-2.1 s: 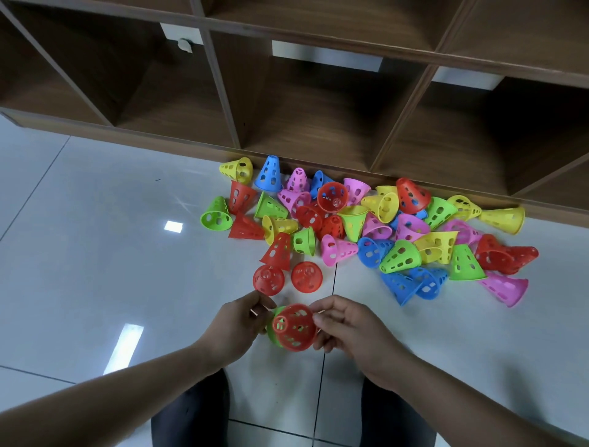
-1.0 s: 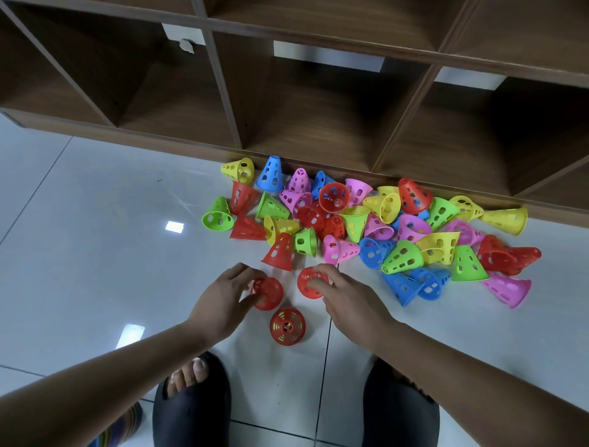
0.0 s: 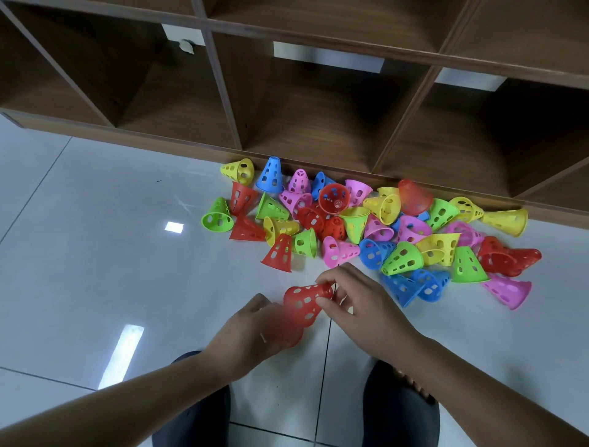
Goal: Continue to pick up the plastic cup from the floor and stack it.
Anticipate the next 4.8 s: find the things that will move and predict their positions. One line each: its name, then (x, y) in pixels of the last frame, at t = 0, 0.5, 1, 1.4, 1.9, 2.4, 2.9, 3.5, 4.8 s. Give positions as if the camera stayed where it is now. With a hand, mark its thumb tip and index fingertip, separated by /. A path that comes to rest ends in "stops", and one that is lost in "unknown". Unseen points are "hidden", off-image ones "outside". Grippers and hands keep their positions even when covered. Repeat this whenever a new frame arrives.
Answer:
red plastic cup: (306, 302) (299, 312) (299, 315) (299, 315) (299, 315) hidden hidden hidden hidden
red plastic cup: (279, 253) (279, 253) (279, 253) (271, 260) (306, 290) (294, 312) (286, 314) hidden hidden
pink plastic cup: (338, 252) (338, 252) (338, 252) (339, 250) (347, 267) (331, 267) (305, 312) (300, 319) (300, 319)
red plastic cup: (246, 229) (246, 229) (246, 229) (246, 229) (246, 229) (246, 229) (246, 229) (246, 229) (302, 306)
green plastic cup: (403, 259) (403, 259) (403, 259) (403, 259) (403, 259) (403, 259) (403, 259) (398, 260) (359, 265)
left hand: (286, 347)/(288, 320) (265, 318)/(278, 294) (266, 286)/(273, 252) (265, 281)/(272, 258) (281, 278)/(291, 277) (270, 297)/(283, 293) (269, 305)/(276, 297) (234, 254)/(235, 240) (283, 289)/(290, 287)
right hand: (321, 300)/(321, 288) (307, 323)/(304, 311) (340, 275)/(333, 252) (348, 278)/(342, 257) (355, 275)/(358, 273) (354, 263)/(354, 273) (327, 306)/(326, 319) (407, 261)/(405, 257) (382, 266)/(376, 261)

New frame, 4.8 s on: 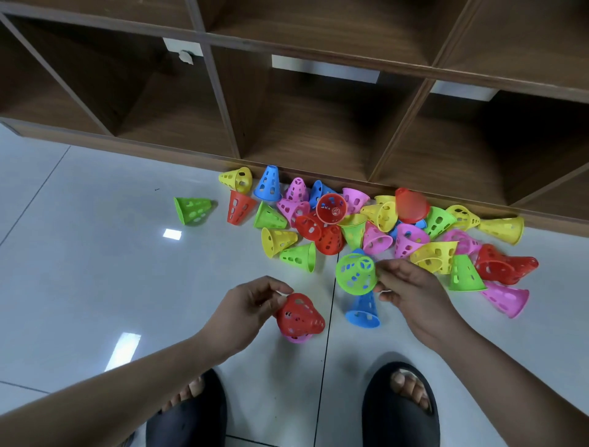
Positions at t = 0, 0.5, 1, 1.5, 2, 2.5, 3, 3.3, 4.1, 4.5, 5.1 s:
red plastic cup: (299, 316) (286, 324) hidden hidden hidden hidden hidden hidden hidden hidden hidden
green plastic cup: (356, 274) (309, 323) (297, 323) (297, 323) (297, 323) (297, 323) hidden hidden hidden hidden hidden
green plastic cup: (191, 210) (191, 210) (191, 210) (191, 210) (217, 164) (239, 174) (295, 306) (296, 310) hidden hidden hidden
blue plastic cup: (364, 311) (364, 311) (342, 303) (347, 302) (346, 303) (341, 284) (340, 274) (331, 277) (297, 322) stops
blue plastic cup: (367, 259) (367, 259) (367, 259) (367, 259) (367, 259) (367, 259) (367, 259) (367, 259) (367, 259) (355, 257) (352, 254)
left hand: (280, 299)/(287, 297) (266, 309)/(274, 302) (218, 254)/(222, 248) (194, 194)/(189, 182) (201, 195)/(206, 188) (222, 220)/(218, 205) (278, 296)/(286, 290) (280, 302)/(286, 298) (269, 290)/(274, 281) (272, 268)/(277, 244) (257, 257)/(260, 251)
right hand: (379, 275)/(374, 270) (332, 315)/(328, 310) (351, 306)/(346, 297) (359, 311)/(364, 310) (364, 301)/(368, 301) (358, 305)/(352, 297) (357, 275)/(360, 279) (353, 277)/(354, 281) (332, 310)/(328, 313) (367, 278)/(360, 263) (370, 277)/(370, 271)

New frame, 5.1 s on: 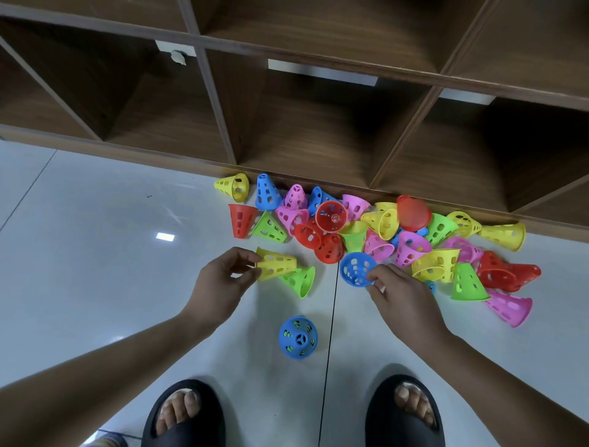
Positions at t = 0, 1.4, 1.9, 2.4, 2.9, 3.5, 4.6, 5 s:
stack of plastic cups: (298, 337) (301, 338) (296, 311) stops
blue plastic cup: (357, 269) (301, 337) (296, 310) (296, 310) (296, 310) (296, 310) hidden hidden
green plastic cup: (300, 281) (300, 281) (300, 281) (297, 269) (300, 271) (295, 299) (299, 318) (300, 324)
red plastic cup: (242, 219) (242, 219) (242, 219) (237, 211) (226, 210) (217, 220) (312, 306) (299, 303)
left hand: (256, 270)/(258, 263) (278, 329)/(280, 331) (266, 290)/(271, 288) (237, 225)/(239, 209) (226, 218)/(236, 201) (213, 234)/(214, 229) (291, 315)/(281, 311) (285, 324)/(283, 321)
right hand: (372, 288)/(373, 283) (323, 345)/(321, 340) (329, 303)/(318, 292) (321, 281)/(304, 269) (319, 274)/(320, 270) (324, 297)/(317, 287) (355, 257)/(356, 223) (361, 242)/(364, 237)

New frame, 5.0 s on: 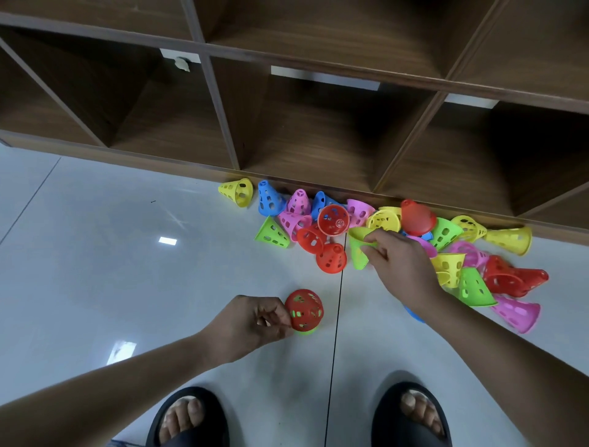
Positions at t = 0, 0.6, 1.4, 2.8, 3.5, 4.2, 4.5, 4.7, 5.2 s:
green cup with yellow inside: (361, 247) (315, 284) (300, 324) (300, 324) hidden hidden hidden hidden hidden
yellow plastic cup: (237, 192) (237, 192) (235, 191) (301, 313) (283, 321) hidden hidden hidden hidden
red plastic cup: (331, 258) (331, 258) (331, 258) (343, 268) (307, 318) (303, 327) stops
green plastic cup: (271, 234) (271, 234) (271, 234) (271, 234) (271, 234) (274, 233) (272, 245) (280, 253) (305, 309)
left hand: (289, 331)/(287, 327) (246, 239)/(249, 234) (238, 201)/(232, 186) (285, 297)/(291, 289) (273, 303)/(285, 292) (266, 259)/(271, 240) (263, 261)/(266, 245) (262, 254)/(267, 247) (289, 283)/(297, 278)
right hand: (365, 247)/(368, 242) (336, 275)/(339, 290) (328, 298)/(329, 304) (360, 267)/(363, 256) (323, 317)/(322, 304) (315, 317)/(311, 301) (349, 294)/(339, 281) (351, 294)/(338, 279) (355, 277)/(357, 262)

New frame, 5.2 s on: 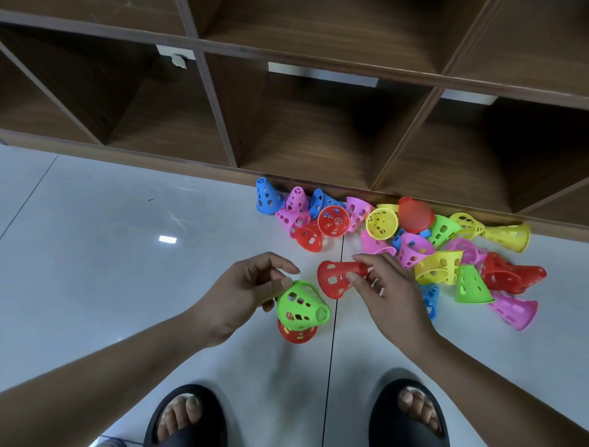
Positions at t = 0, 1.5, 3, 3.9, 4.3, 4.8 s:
red plastic cup: (339, 277) (299, 324) hidden hidden hidden hidden
blue plastic cup: (268, 196) (269, 196) (271, 265) (297, 324) stops
red plastic cup: (333, 220) (333, 221) (304, 325) hidden hidden hidden
pink plastic cup: (292, 221) (292, 221) (292, 221) (292, 221) (256, 228) (258, 246)
left hand: (286, 281)/(294, 276) (262, 214)/(260, 189) (251, 261)/(257, 244) (275, 331)/(304, 301) (254, 259)/(257, 229) (245, 248)/(250, 241)
right hand: (352, 275)/(355, 259) (346, 247)/(340, 226) (325, 311)/(330, 327) (329, 268)/(321, 259) (325, 255)/(307, 235) (329, 256)/(330, 251)

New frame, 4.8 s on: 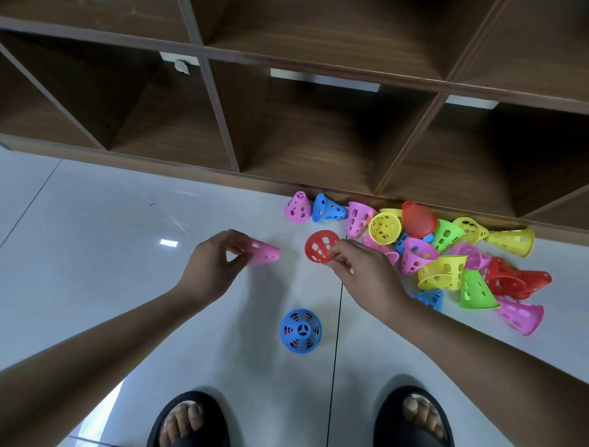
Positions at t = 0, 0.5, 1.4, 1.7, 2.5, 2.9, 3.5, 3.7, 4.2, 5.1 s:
stack of plastic cups: (301, 331) (301, 331) (301, 331) (301, 331) (301, 331) (301, 331) (301, 331) (303, 336) (309, 330) (354, 300)
red plastic cup: (322, 247) (344, 250) (304, 336) (304, 336) (304, 336) (304, 336) hidden hidden hidden hidden
pink plastic cup: (261, 252) (299, 302) hidden hidden hidden hidden hidden hidden hidden hidden
pink plastic cup: (298, 207) (298, 207) (298, 207) (298, 207) (286, 237) (294, 256) (308, 339) (308, 338) (314, 331) (363, 298)
pink plastic cup: (382, 250) (382, 250) (382, 250) (380, 252) (365, 289) (317, 329) hidden hidden hidden hidden
left hand: (248, 254)/(253, 246) (281, 267)/(291, 265) (285, 289)/(282, 284) (290, 245)/(288, 239) (280, 236)/(290, 222) (282, 258)/(289, 236) (290, 342)/(312, 316) (299, 356)/(318, 317) (317, 363)/(318, 314) (375, 329)/(364, 287)
right hand: (332, 261)/(333, 256) (370, 250)/(371, 263) (341, 298)/(344, 307) (377, 268)/(374, 258) (379, 296)/(381, 282) (334, 324)/(331, 315) (335, 348)/(335, 342) (358, 346)/(355, 341) (436, 329)/(438, 313) (440, 324)/(442, 307)

